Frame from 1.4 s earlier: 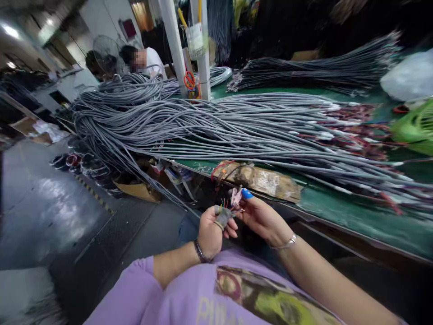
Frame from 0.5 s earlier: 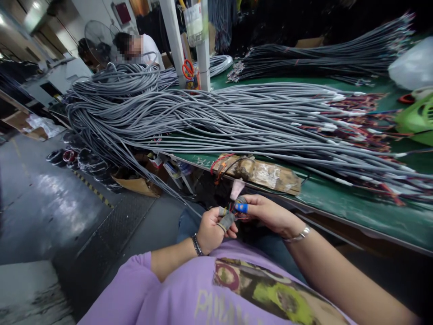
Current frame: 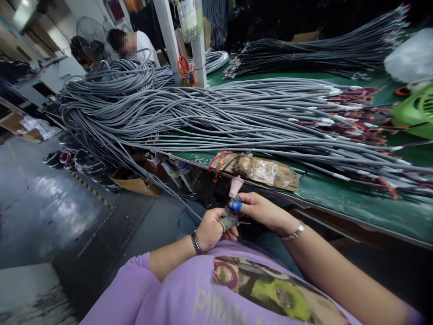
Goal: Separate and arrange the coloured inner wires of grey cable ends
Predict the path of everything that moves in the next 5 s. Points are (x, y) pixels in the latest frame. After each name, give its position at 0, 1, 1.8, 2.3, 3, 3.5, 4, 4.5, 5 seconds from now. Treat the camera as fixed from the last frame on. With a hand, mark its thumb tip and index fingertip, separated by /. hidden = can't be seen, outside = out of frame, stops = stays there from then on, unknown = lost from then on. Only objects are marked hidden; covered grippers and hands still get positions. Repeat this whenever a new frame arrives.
bunch of grey cables with fanned coloured wires: (227, 213) (224, 214) (224, 213) (221, 207) (224, 203) (222, 209) (224, 213) (223, 204) (222, 210)
left hand: (239, 219)/(234, 228) (238, 215)/(234, 228) (236, 213)/(234, 227) (229, 205)/(227, 216) (236, 200)/(232, 212) (231, 208)/(228, 220) (233, 212)/(229, 226) (235, 201)/(230, 213) (231, 210)/(228, 223)
right hand: (230, 207)/(237, 213) (233, 211)/(234, 212) (233, 205)/(235, 208) (244, 186)/(237, 198) (241, 178)/(232, 191) (242, 186)/(234, 197) (237, 192)/(244, 199) (239, 177)/(229, 188) (245, 197)/(236, 207)

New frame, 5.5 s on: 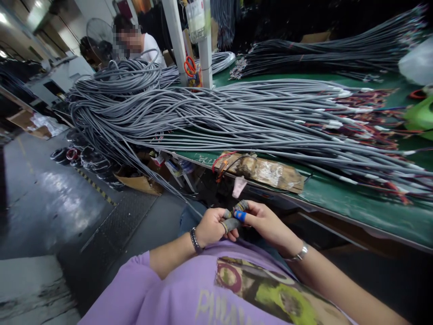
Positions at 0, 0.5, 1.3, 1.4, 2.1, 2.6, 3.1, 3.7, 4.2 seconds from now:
bunch of grey cables with fanned coloured wires: (228, 216) (224, 211) (222, 209) (222, 210) (223, 203) (225, 203) (224, 207) (224, 203) (223, 207)
left hand: (244, 222)/(235, 228) (233, 209)/(231, 220) (230, 207)/(227, 217) (232, 209)/(229, 218) (233, 202)/(228, 212) (236, 200)/(230, 210) (233, 207)/(228, 216) (233, 199)/(230, 208) (231, 204)/(227, 213)
right hand: (233, 215)/(236, 216) (232, 208)/(236, 212) (234, 204)/(234, 209) (230, 206)/(232, 208) (245, 183)/(237, 194) (245, 178)/(234, 187) (245, 178)/(235, 187) (241, 176)/(234, 185) (246, 183)/(233, 196)

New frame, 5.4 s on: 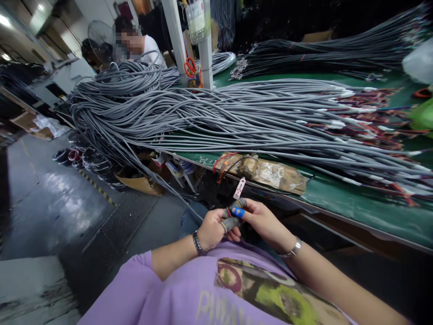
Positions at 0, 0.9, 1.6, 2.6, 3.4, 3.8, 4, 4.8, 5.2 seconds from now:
bunch of grey cables with fanned coloured wires: (228, 215) (223, 211) (224, 203) (224, 205) (222, 208) (222, 205) (223, 204) (222, 210) (227, 213)
left hand: (242, 219)/(238, 225) (232, 210)/(229, 217) (234, 202)/(233, 209) (232, 202)/(230, 210) (230, 208)/(227, 216) (231, 203)/(228, 211) (232, 202)/(230, 210) (231, 210)/(230, 217) (242, 219)/(234, 223)
right hand: (231, 209)/(234, 212) (230, 207)/(235, 211) (247, 182)/(236, 195) (244, 181)/(234, 190) (247, 183)/(233, 198) (245, 182)/(236, 190) (244, 181)/(236, 188) (243, 194)/(237, 207) (231, 210)/(235, 214)

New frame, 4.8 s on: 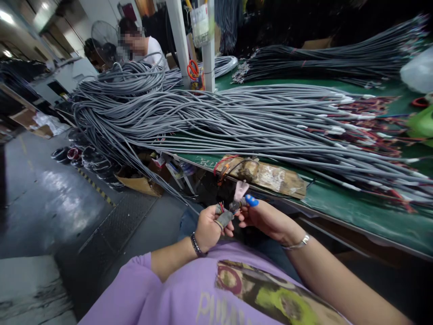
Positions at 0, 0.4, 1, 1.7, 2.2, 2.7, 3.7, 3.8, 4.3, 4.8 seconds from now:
left hand: (232, 212)/(230, 220) (243, 222)/(235, 225) (241, 218)/(235, 225) (231, 210)/(228, 217) (228, 205)/(226, 214) (232, 209)/(228, 216) (240, 207)/(235, 213) (240, 207)/(235, 214) (237, 209)/(234, 217) (240, 205)/(235, 210)
right hand: (244, 197)/(238, 209) (231, 212)/(236, 216) (230, 209)/(234, 213) (232, 207)/(236, 211) (232, 209)/(237, 211) (236, 204)/(242, 207) (245, 180)/(237, 191) stops

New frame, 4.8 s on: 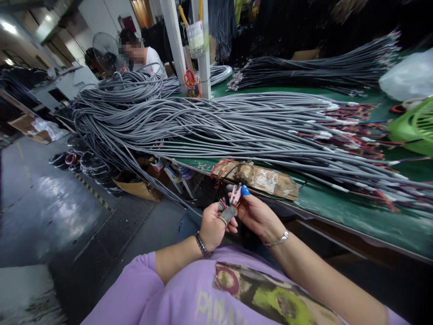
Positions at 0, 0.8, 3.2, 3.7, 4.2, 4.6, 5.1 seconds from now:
bunch of grey cables with white-sleeved ends: hidden hidden (201, 156) (202, 165) (189, 140) (201, 195) (218, 214)
left hand: (236, 207)/(232, 212) (230, 214)/(228, 214) (202, 160)/(198, 149) (195, 174)/(196, 163) (184, 146)/(182, 142) (154, 210)/(156, 204) (199, 232)/(223, 208)
right hand: (240, 185)/(233, 193) (232, 209)/(236, 214) unknown

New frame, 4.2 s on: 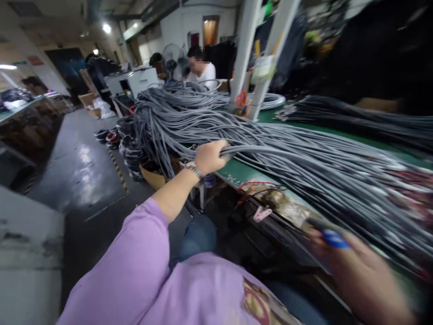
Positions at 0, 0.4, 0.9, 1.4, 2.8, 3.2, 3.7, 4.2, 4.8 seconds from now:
bunch of grey cables with white-sleeved ends: (233, 150) (229, 201) (242, 221) (235, 220) (229, 225) (232, 227) (226, 220) (225, 216) (232, 227)
left hand: (228, 154)/(226, 150) (180, 199)/(182, 194) (226, 226)/(247, 219) (252, 225)/(247, 239) (247, 229)/(239, 244) (250, 235)/(240, 248) (244, 224)/(237, 235) (240, 221)/(235, 230) (249, 237)/(239, 248)
right hand: (323, 242)/(304, 233) (298, 187)/(280, 189) (214, 241)/(214, 246) unknown

